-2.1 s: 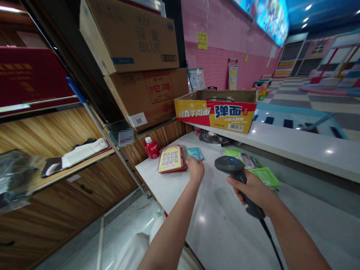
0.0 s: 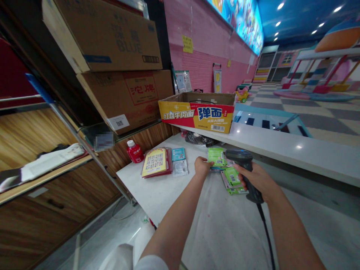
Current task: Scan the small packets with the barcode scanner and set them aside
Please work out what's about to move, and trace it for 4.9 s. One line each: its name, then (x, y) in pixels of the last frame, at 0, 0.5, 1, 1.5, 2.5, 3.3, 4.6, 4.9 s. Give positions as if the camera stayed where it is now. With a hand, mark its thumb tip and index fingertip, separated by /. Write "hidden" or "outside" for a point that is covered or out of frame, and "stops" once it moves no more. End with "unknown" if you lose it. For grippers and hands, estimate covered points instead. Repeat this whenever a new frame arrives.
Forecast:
black barcode scanner: (245, 169) (240, 165) (224, 188) (222, 189) (217, 190) (219, 186) (237, 172) (219, 189)
small green packet: (216, 157) (195, 165) (178, 170) (182, 169) (177, 168) (178, 163) (180, 168) (180, 168)
small green packet: hidden (215, 159) (215, 159) (215, 159) (215, 159) (215, 159) (206, 160) (183, 169)
left hand: (213, 163)/(206, 162) (197, 165)/(192, 167) (186, 173)/(181, 176) (186, 174)/(181, 176) (180, 181)/(182, 174) (186, 175)/(189, 169) (207, 162)/(198, 163) (183, 174)/(179, 172)
right hand: (232, 166)/(238, 170) (226, 162)/(232, 168) (212, 186)/(216, 188) (210, 188)/(216, 190) (207, 190)/(209, 189) (209, 186)/(213, 185) (224, 171)/(227, 171) (208, 192)/(211, 188)

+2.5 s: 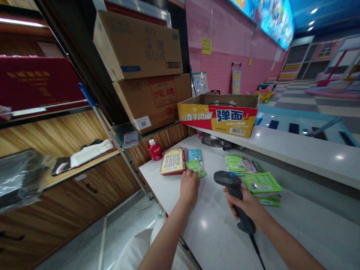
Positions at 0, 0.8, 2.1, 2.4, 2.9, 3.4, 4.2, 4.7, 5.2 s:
black barcode scanner: (236, 194) (238, 191) (259, 178) (238, 193) (232, 199) (233, 199) (239, 191) (239, 191) (258, 181)
small green packet: (235, 163) (235, 163) (224, 163) (200, 169) (196, 170) (197, 171) (195, 154) stops
left hand: (196, 180)/(199, 173) (202, 175)/(205, 170) (224, 164)/(215, 164) (200, 174)/(195, 171) (196, 177)/(193, 175) (197, 178)/(194, 175) (195, 156)/(195, 154) (204, 163)/(202, 160) (221, 174)/(223, 171)
right hand: (225, 193)/(226, 192) (227, 189)/(231, 188) (245, 175)/(248, 176) (226, 195)/(229, 191) (221, 199)/(225, 199) (221, 198)/(226, 198) (227, 189)/(231, 191) (227, 190)/(230, 191) (244, 179)/(250, 182)

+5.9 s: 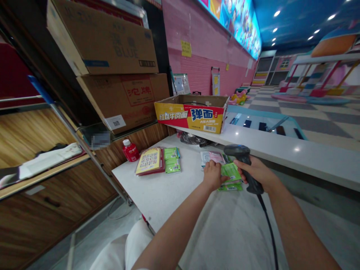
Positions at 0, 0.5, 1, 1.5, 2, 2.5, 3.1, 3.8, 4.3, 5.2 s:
black barcode scanner: (244, 164) (247, 163) (213, 178) (209, 184) (210, 183) (212, 181) (212, 181) (243, 165) (253, 161) (238, 166)
green packet: (231, 172) (211, 167) (178, 166) (177, 165) (180, 167) (171, 164) stops
green packet: hidden (228, 173) (228, 173) (228, 173) (228, 173) (228, 173) (228, 173) (225, 173) (222, 171) (210, 173)
left hand: (229, 178)/(221, 167) (208, 169)/(204, 167) (177, 170)/(174, 168) (176, 172)/(174, 169) (176, 170)/(176, 171) (171, 168)/(169, 165) (184, 177)/(182, 169) (218, 184)/(218, 174) (242, 192)/(242, 184) (206, 174)/(198, 169)
right hand: (231, 162)/(239, 165) (233, 159)/(240, 167) (202, 178)/(207, 179) (198, 185)/(205, 186) (200, 181)/(207, 184) (201, 181)/(206, 182) (201, 180)/(206, 182) (230, 164)/(239, 167) (239, 158)/(245, 162) (227, 163)/(234, 167)

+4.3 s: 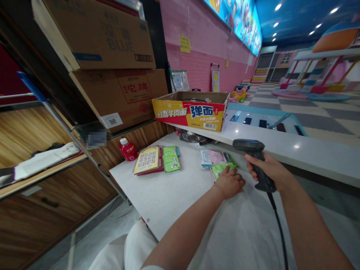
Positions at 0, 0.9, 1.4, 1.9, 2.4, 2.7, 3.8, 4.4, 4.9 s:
black barcode scanner: (256, 160) (240, 165) (231, 168) (208, 186) (209, 186) (209, 185) (215, 177) (227, 168) (231, 166)
green packet: (223, 170) (211, 172) (197, 169) (166, 167) (168, 165) (168, 166) (167, 158) (172, 166) (180, 168)
left hand: (244, 192)/(243, 184) (206, 173)/(198, 168) (196, 170)/(189, 172) (173, 173)/(170, 172) (174, 174)/(172, 173) (175, 174)/(172, 173) (178, 167)/(175, 161) (195, 171)/(192, 168) (191, 175)/(187, 168)
right hand: (241, 157)/(248, 161) (228, 162)/(236, 166) (219, 168)/(226, 170) (195, 185)/(199, 186) (196, 186)/(202, 189) (197, 185)/(204, 188) (203, 174)/(208, 178) (215, 165)/(221, 171) (218, 164)/(224, 165)

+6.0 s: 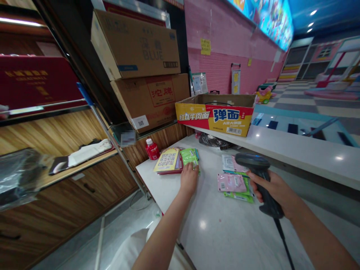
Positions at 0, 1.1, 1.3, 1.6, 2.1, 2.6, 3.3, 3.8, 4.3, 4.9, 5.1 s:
black barcode scanner: (261, 178) (243, 187) (237, 191) (238, 191) (238, 191) (239, 190) (246, 184) (260, 178) (261, 176) (257, 180) (242, 189)
pink packet: (232, 183) (196, 166) (194, 166) (194, 166) (196, 166) (186, 151) stops
green packet: hidden (225, 185) (225, 185) (225, 185) (225, 185) (225, 185) (225, 185) (239, 184) (239, 183) (217, 170) (198, 165)
left hand: (194, 173)/(198, 167) (200, 171)/(196, 170) (197, 172)/(193, 172) (196, 174)/(193, 174) (196, 172)/(194, 172) (186, 155)/(187, 154) (203, 170)/(198, 160) (233, 189)/(222, 174) (234, 193)/(223, 175) (212, 175)/(204, 172) (196, 172)/(191, 169)
right hand: (245, 173)/(249, 178) (229, 185)/(233, 186) (224, 189)/(231, 192) (225, 189)/(232, 192) (225, 189)/(231, 192) (225, 186)/(231, 189) (232, 182)/(237, 184) (245, 172)/(251, 177) (246, 172)/(250, 176) (241, 176)/(245, 179) (229, 187)/(231, 186)

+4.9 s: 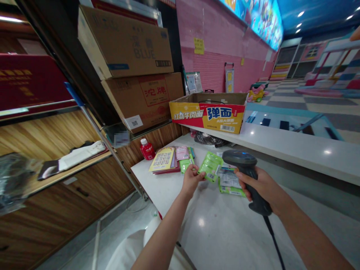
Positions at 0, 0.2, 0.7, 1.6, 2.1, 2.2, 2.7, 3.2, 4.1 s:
black barcode scanner: (249, 175) (235, 185) (231, 187) (231, 185) (233, 185) (234, 184) (248, 174) (257, 169) (241, 182)
green packet: (210, 167) (193, 163) (188, 163) (184, 162) stops
silver white packet: (229, 179) (229, 179) (229, 179) (229, 179) (229, 179) (229, 179) (229, 179) (229, 179) (204, 172)
left hand: (207, 173)/(199, 170) (192, 170)/(186, 168) (189, 172)/(185, 171) (185, 167)/(181, 169) (190, 174)/(192, 171) (193, 176)/(198, 173) (202, 178)/(206, 177) (218, 164)/(216, 161) (196, 169)/(197, 171)
right hand: (234, 172)/(237, 174) (222, 183)/(225, 182) (218, 185)/(225, 190) (219, 185)/(225, 186) (219, 184)/(226, 188) (221, 182)/(227, 186) (233, 171)/(240, 175) (242, 165)/(248, 170) (230, 183)/(233, 182)

